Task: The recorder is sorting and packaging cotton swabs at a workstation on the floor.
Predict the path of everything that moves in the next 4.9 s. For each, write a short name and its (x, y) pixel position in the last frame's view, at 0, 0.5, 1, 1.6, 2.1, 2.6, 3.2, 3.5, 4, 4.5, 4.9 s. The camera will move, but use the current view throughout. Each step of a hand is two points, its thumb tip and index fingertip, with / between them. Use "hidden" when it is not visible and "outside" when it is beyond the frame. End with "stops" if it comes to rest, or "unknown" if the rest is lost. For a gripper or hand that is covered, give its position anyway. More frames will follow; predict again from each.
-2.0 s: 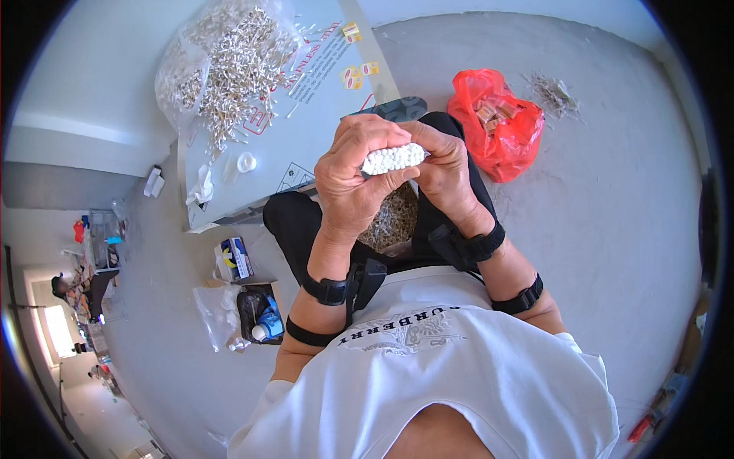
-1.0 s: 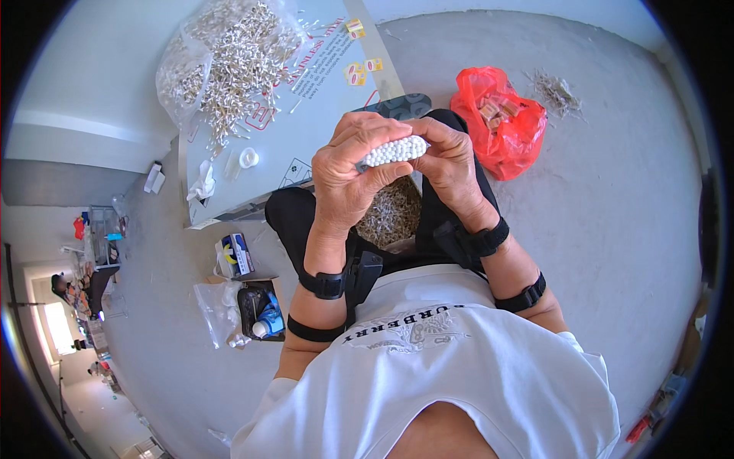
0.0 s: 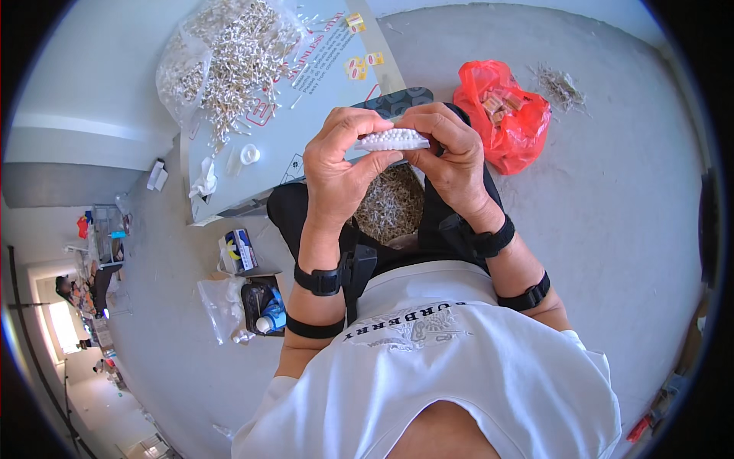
small packet of cotton swabs: (392, 140) (390, 146) (391, 141) (385, 133) (376, 128) (376, 131) hidden hidden hidden hidden hidden
small empty clear plastic bag: hidden hidden hidden hidden hidden hidden hidden hidden (243, 164) (228, 156) (311, 153)
left hand: (402, 155)/(386, 124) (405, 159)/(390, 132) (410, 154)/(399, 126) (385, 144)/(379, 124) (379, 129)/(374, 118) (363, 137)/(363, 133) (356, 144)/(355, 140) (320, 143)/(317, 144) (237, 162)/(233, 164) (224, 159)/(227, 162) (316, 156)/(316, 158)
right hand: (403, 152)/(401, 124) (402, 158)/(398, 130) (398, 152)/(397, 128) (392, 144)/(395, 114) (386, 122)/(384, 118) (387, 126)/(387, 124) (532, 87)/(536, 88) (492, 67)/(490, 65) (380, 121)/(376, 122) (348, 143)/(341, 132) (305, 155)/(296, 149)

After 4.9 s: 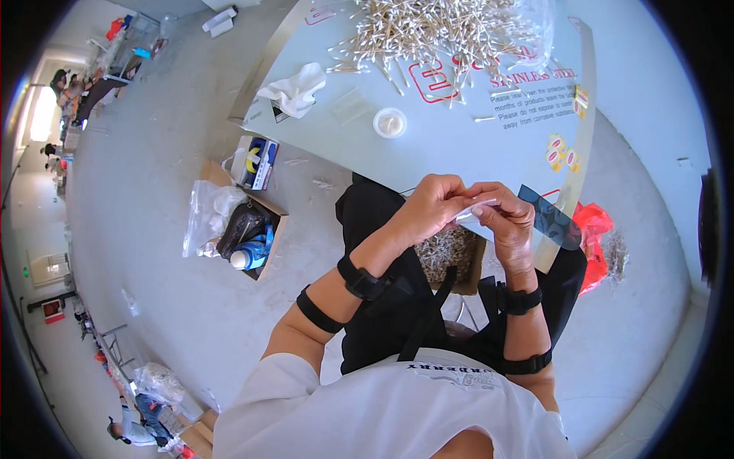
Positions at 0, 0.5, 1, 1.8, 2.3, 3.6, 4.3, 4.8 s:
small empty clear plastic bag: (474, 209) (482, 207) (497, 218) (543, 224) (547, 249) (585, 239) (577, 234) (562, 229)
left hand: (468, 206)/(467, 209) (385, 126)/(386, 125) (463, 163)/(459, 155) (529, 234)/(520, 234) (548, 250)/(541, 251) (578, 227)/(582, 223) (572, 219)/(574, 223) (564, 210)/(563, 209)
right hand: (474, 213)/(471, 197) (485, 204)/(478, 211) (501, 210)/(502, 207) (537, 242)/(539, 243) (554, 244)/(547, 249) (576, 245)/(569, 246) (567, 238)/(562, 238) (552, 235)/(550, 237)

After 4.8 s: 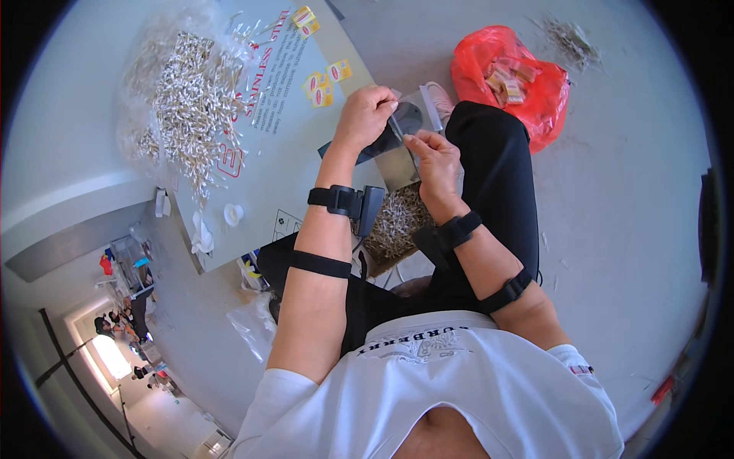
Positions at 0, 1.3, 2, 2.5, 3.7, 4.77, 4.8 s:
row of wooden cotton swabs: hidden hidden hidden hidden (288, 151) (283, 139) (295, 132)
left hand: (392, 105)/(395, 103) (306, 324)/(296, 313) (191, 280)/(180, 271) (305, 181)/(303, 181) (293, 173)/(287, 167) (300, 156)/(273, 139) (300, 154)/(271, 135)
right hand: (405, 136)/(408, 139) (506, 216)/(503, 218) unknown

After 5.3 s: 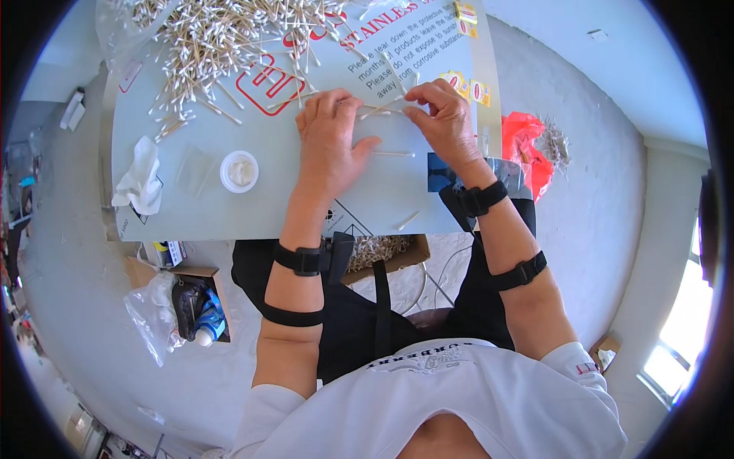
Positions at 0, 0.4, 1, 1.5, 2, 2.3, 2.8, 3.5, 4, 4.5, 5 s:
row of wooden cotton swabs: (381, 111) (383, 117) (390, 142) (396, 148) (399, 152) (401, 154) (399, 152) (400, 153) (397, 151) stops
small bunch of cotton swabs: hidden hidden hidden hidden (305, 85) (303, 86) (344, 83) (372, 95) (390, 132) hidden hidden
left hand: (372, 139)/(362, 104) (359, 126)/(357, 121) (370, 151)/(372, 129) (385, 163)/(387, 135) (387, 165)/(386, 141) (389, 171)/(389, 142) (387, 173)/(388, 145) (387, 174)/(386, 144) (383, 173)/(387, 138) (387, 178)/(388, 140) (384, 172)/(375, 112)
right hand: (411, 108)/(415, 100) (416, 115)/(420, 107) (420, 104)/(426, 104) (419, 111)/(424, 116) (348, 82)/(353, 70) (296, 99)/(309, 73) (363, 88)/(373, 88) (390, 103)/(399, 100) (394, 80)/(407, 73) (378, 109)/(383, 100) (384, 116)/(385, 105)

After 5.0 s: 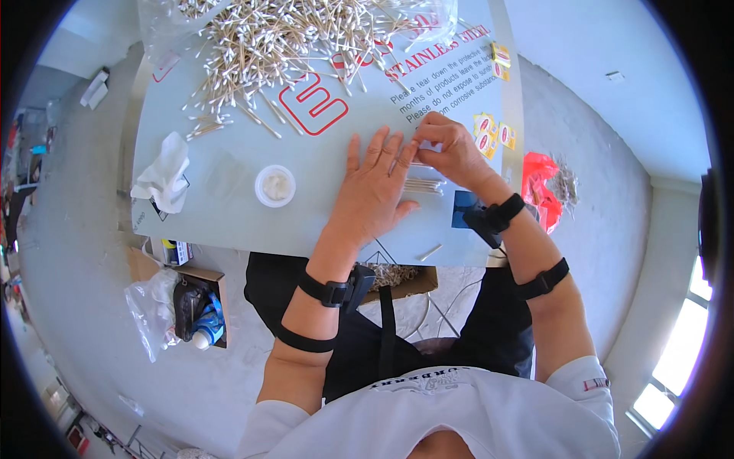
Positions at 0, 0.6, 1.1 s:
left hand: (410, 203)/(410, 145) (413, 206)/(415, 159) (412, 205)/(414, 159)
right hand: (416, 149)/(418, 138) (385, 68)/(401, 70) (417, 102)/(424, 95)

